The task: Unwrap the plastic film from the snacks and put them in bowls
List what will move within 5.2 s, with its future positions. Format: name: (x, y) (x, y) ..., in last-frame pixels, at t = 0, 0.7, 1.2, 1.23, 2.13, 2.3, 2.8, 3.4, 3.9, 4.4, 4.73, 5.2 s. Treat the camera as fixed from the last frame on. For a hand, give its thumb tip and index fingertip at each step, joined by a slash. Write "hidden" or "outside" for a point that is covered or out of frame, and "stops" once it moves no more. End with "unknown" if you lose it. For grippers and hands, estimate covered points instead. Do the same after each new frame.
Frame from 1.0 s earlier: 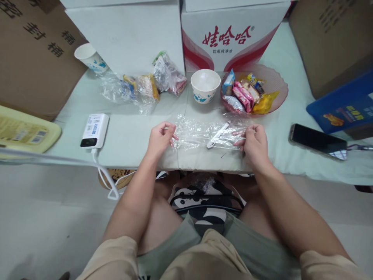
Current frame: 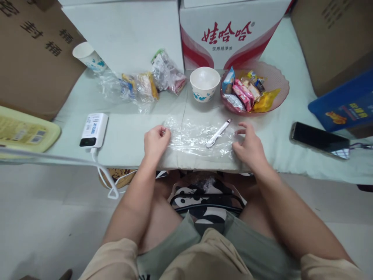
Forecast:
clear plastic film sheet: (199, 140) (200, 132) (182, 129) (181, 127) (197, 139) (200, 138) (198, 141) (200, 133) (210, 129) (210, 129) (209, 136) (215, 134)
left hand: (167, 131)/(167, 134) (170, 125)/(168, 126) (152, 117)/(155, 110) (146, 114)/(154, 110) (187, 131)/(181, 120) (190, 139)/(183, 115) (186, 146)/(185, 136) (192, 128)/(191, 125) (205, 132)/(204, 130) (204, 129)/(200, 122) (196, 128)/(195, 128) (201, 134)/(198, 121)
right hand: (235, 144)/(236, 125) (237, 129)/(241, 113) (185, 128)/(187, 125) (183, 125)/(187, 123) (215, 130)/(222, 119) (210, 138)/(217, 116) (212, 140)/(210, 140) (214, 140)/(220, 121) (219, 133)/(224, 122) (221, 132)/(220, 127) (227, 131)/(225, 128) (224, 135)/(230, 119)

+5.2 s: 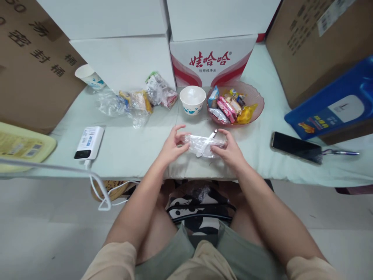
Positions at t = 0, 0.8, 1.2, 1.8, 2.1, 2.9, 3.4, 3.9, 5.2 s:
clear plastic film sheet: (203, 145) (216, 138) (228, 137) (190, 102) (189, 97) (190, 99) hidden hidden hidden
yellow snack packet: (140, 101) (140, 101) (140, 101) (140, 101) (140, 101) (140, 101) (141, 104) (178, 104) (203, 135)
clear plastic film sheet: (139, 108) (139, 108) (139, 108) (139, 108) (139, 108) (139, 108) (138, 112) (173, 105) (203, 136)
left hand: (190, 145)/(187, 133) (217, 138)/(214, 136) (201, 137)/(201, 136) (188, 135)/(190, 138) (185, 135)/(187, 139) (179, 135)/(182, 138) (186, 142)/(189, 145) (188, 149)/(190, 145) (203, 145)/(211, 140)
right hand: (210, 146)/(216, 131) (217, 143)/(223, 132) (224, 141)/(231, 142) (194, 107)/(193, 111) (192, 89)/(191, 92) (187, 108)/(189, 107) (136, 105)/(135, 97) (172, 111)/(177, 105) (210, 135)/(210, 132)

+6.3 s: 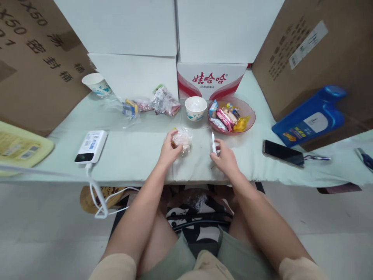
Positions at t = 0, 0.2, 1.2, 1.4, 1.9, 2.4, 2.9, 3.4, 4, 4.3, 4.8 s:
yellow snack packet: (182, 141) (185, 142) (201, 147) (201, 143) (204, 146) (208, 144) (209, 157) (246, 102) (244, 107) (240, 112) (244, 112)
clear plastic film sheet: (183, 141) (186, 141) (200, 145) (200, 142) (200, 150) (198, 152) (169, 165) (164, 155) (165, 149) stops
white utility knife: (214, 145) (202, 141) (219, 141) stops
right hand: (212, 154)/(211, 142) (207, 153)/(202, 140) (209, 152)/(208, 141) (208, 151)/(205, 154) (208, 150)/(212, 137) (212, 144)/(203, 142) (209, 147)/(198, 146) (244, 111)/(250, 96) (246, 110)/(244, 107) (242, 114)/(239, 113) (203, 142)/(205, 128)

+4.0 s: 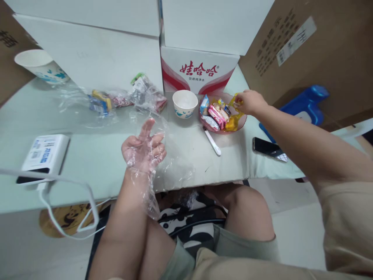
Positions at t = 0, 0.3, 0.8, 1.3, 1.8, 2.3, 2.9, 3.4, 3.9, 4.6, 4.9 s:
clear plastic film sheet: (155, 159) (157, 159) (157, 161) (178, 157) (191, 157) (199, 168) (200, 167) (196, 164) (194, 163) (180, 171) (191, 159)
left hand: (142, 133)/(154, 117) (144, 134)/(157, 117) (145, 142)/(160, 145) (141, 131)/(167, 139) (161, 147)/(151, 131) (169, 160)/(163, 149) (172, 163)/(167, 145) (165, 155)/(159, 157) (165, 153)/(157, 135) (162, 137)/(167, 140) (178, 145)/(167, 135)
right hand: (237, 107)/(235, 104) (233, 112)/(230, 110) (200, 147)/(199, 130) (207, 144)/(212, 143) (226, 146)/(229, 130) (225, 159)/(226, 140) (228, 155)/(227, 140) (228, 151)/(227, 151) (223, 158)/(224, 139) (188, 165)/(192, 164) (196, 152)/(202, 151)

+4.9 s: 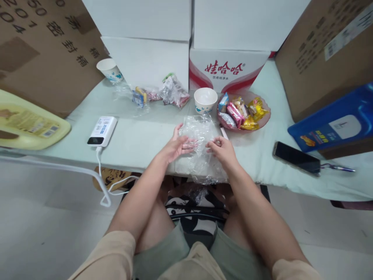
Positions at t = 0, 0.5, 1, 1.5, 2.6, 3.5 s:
clear plastic film sheet: (200, 149) (204, 148) (199, 152) (203, 157) (198, 147) (201, 150)
left hand: (189, 133)/(183, 126) (194, 140)/(181, 123) (196, 149)/(193, 135) (187, 129)/(200, 137) (199, 142)/(188, 122) (194, 142)/(193, 136)
right hand: (205, 143)/(212, 144) (208, 142)/(216, 134) (210, 151)/(207, 144) (220, 143)/(220, 146) (208, 150)/(212, 137) (225, 143)/(218, 146)

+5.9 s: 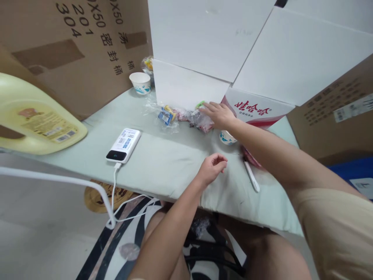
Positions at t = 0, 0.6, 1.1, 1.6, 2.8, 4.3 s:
dark and silver snack in plastic film: (201, 120) (233, 135) (235, 168) (224, 155) (222, 175) (216, 175)
left hand: (228, 164)/(226, 162) (225, 159)/(222, 163) (244, 172)/(236, 163) (232, 163)/(220, 146) (223, 156)/(219, 161) (212, 166)/(211, 171)
right hand: (210, 123)/(199, 109) (233, 137)/(231, 133) (249, 174)/(251, 163) (253, 178)/(252, 171) (251, 178)/(247, 173) outside

